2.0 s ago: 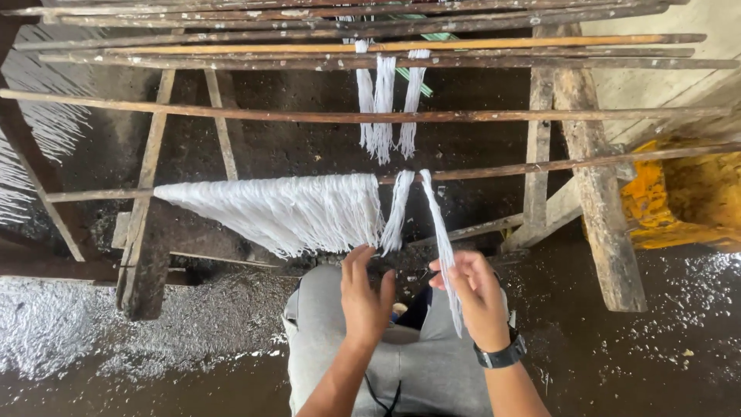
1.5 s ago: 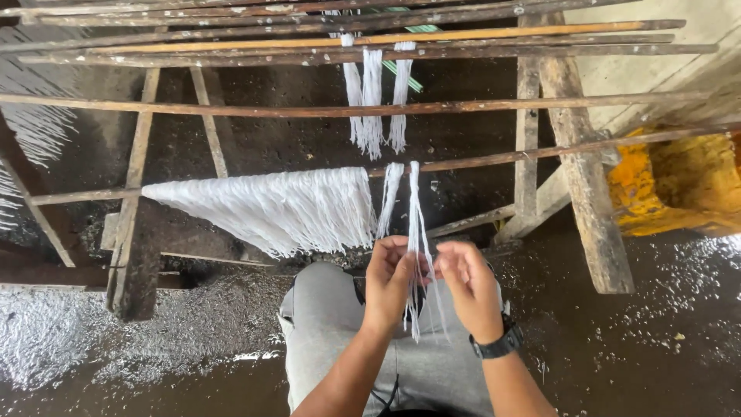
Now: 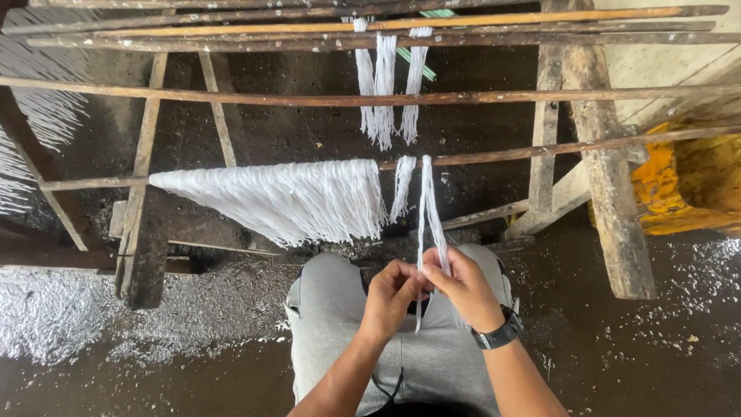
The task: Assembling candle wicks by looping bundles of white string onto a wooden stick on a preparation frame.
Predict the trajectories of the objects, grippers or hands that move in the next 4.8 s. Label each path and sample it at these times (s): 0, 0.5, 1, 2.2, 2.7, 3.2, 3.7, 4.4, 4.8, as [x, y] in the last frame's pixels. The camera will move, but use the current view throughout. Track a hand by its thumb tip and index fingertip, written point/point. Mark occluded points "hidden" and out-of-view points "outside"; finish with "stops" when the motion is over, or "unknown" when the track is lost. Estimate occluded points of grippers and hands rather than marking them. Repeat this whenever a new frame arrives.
white string bundle: [432, 232] [428, 230] [427, 227] [424, 224] [429, 219] [435, 218] [441, 224] [445, 224] [432, 232]
left hand: [424, 276]/[423, 277] [420, 274]/[421, 280] [419, 290]/[418, 290] [413, 254]/[414, 257] [415, 274]/[411, 275] [403, 268]/[397, 267] [431, 271]/[428, 259] [414, 278]/[416, 280] [423, 282]/[419, 283]
right hand: [422, 267]/[421, 260] [416, 261]/[413, 256] [409, 258]/[412, 256] [412, 251]/[412, 240] [411, 241]/[413, 244] [418, 242]/[418, 245] [423, 249]/[425, 251] [448, 253]/[440, 252] [421, 267]/[421, 263]

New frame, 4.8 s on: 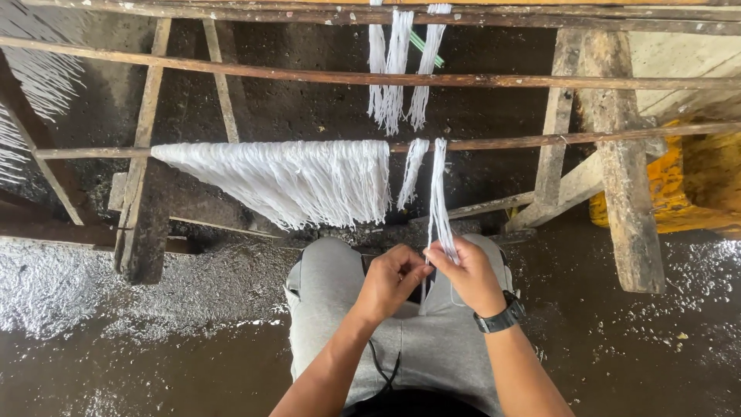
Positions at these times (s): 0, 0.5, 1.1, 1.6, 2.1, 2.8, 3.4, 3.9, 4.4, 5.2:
left hand: [429, 268]/[425, 269] [430, 252]/[428, 245] [436, 240]/[433, 239] [448, 243]/[447, 241] [437, 240]/[432, 240] [438, 243]/[438, 239] [449, 252]/[445, 251] [436, 254]/[436, 254] [425, 265]/[426, 268] [424, 257]/[434, 248]
right hand: [428, 252]/[427, 249] [446, 251]/[432, 245] [451, 255]/[447, 243] [446, 255]/[442, 250] [452, 250]/[449, 248] [451, 257]/[447, 253] [445, 265]/[442, 260] [442, 272]/[443, 271] [442, 261]/[446, 263] [448, 266]/[450, 264]

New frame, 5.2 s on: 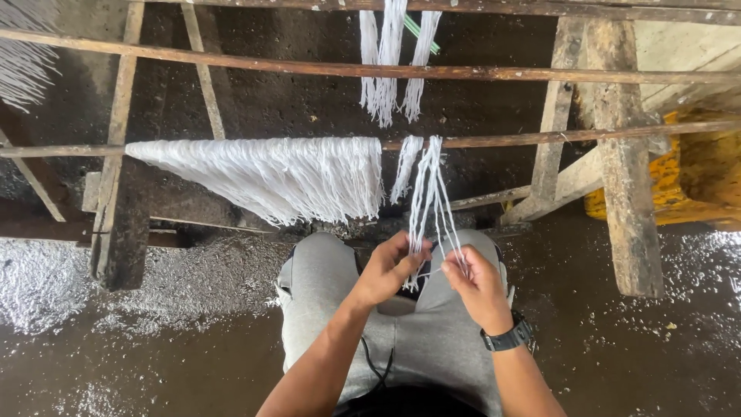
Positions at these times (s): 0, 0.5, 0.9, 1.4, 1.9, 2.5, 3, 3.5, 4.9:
white string bundle: [427, 211] [430, 208] [427, 208] [431, 211] [427, 219] [423, 220] [467, 181] [510, 181] [491, 169]
white string bundle: [405, 167] [405, 167] [405, 167] [405, 167] [405, 167] [405, 167] [405, 167] [405, 167] [402, 226]
left hand: [419, 257]/[429, 248] [436, 247]/[433, 247] [440, 243]/[437, 249] [448, 252]/[442, 252] [442, 253]/[435, 251] [422, 264]/[438, 276] [391, 258]/[399, 246] [408, 220]/[419, 211] [413, 222]/[416, 219]
right hand: [444, 265]/[446, 263] [438, 265]/[437, 264] [448, 259]/[433, 262] [421, 269]/[429, 266] [415, 266]/[408, 244] [451, 225]/[435, 199] [466, 167]/[447, 170] [498, 179]/[482, 191] [429, 212]/[431, 208]

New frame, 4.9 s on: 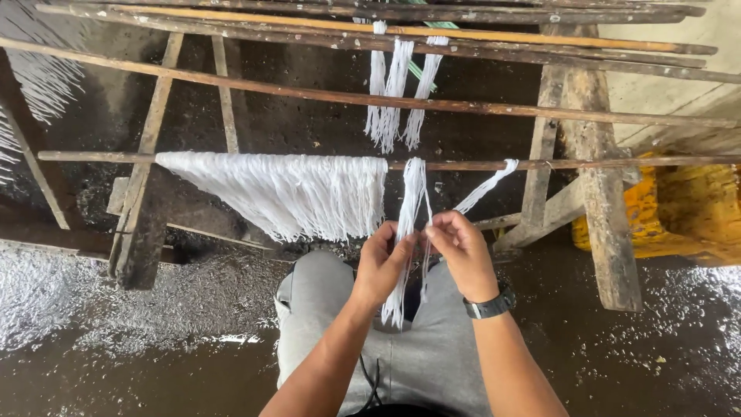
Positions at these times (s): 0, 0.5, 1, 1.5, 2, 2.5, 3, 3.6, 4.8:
white string bundle: [404, 237] [405, 237] [399, 228] [403, 212] [407, 189] stops
thin white string strands: [428, 226] [444, 220] [433, 215] [426, 212] [428, 223] [425, 227] [449, 216] [424, 225] [429, 225]
left hand: [413, 238]/[416, 235] [411, 233]/[412, 237] [407, 228]/[407, 233] [396, 268]/[392, 263] [381, 260]/[384, 255] [429, 242]/[424, 234] [401, 231]/[401, 234] [406, 307]/[402, 304] [414, 236]/[419, 242]
right hand: [428, 229]/[429, 226] [435, 216]/[431, 210] [424, 215]/[419, 217] [418, 217]/[414, 218] [433, 230]/[422, 225] [431, 249]/[427, 242] [463, 234]/[458, 235] [425, 227]/[418, 217] [432, 250]/[431, 246]

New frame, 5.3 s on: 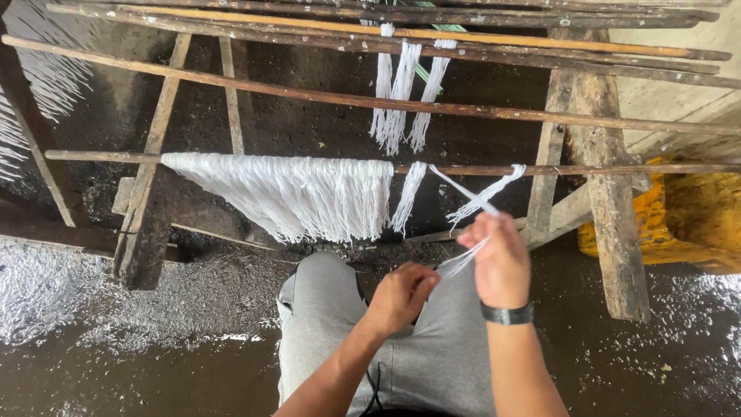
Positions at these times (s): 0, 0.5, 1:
white string bundle: [408, 197] [407, 193] [408, 240]
thin white string strands: [480, 205] [499, 208] hidden
left hand: [434, 279]/[436, 278] [405, 215]/[395, 189] [414, 223]/[414, 225]
right hand: [494, 220]/[480, 218] [522, 241]/[529, 230] [419, 228]/[415, 215]

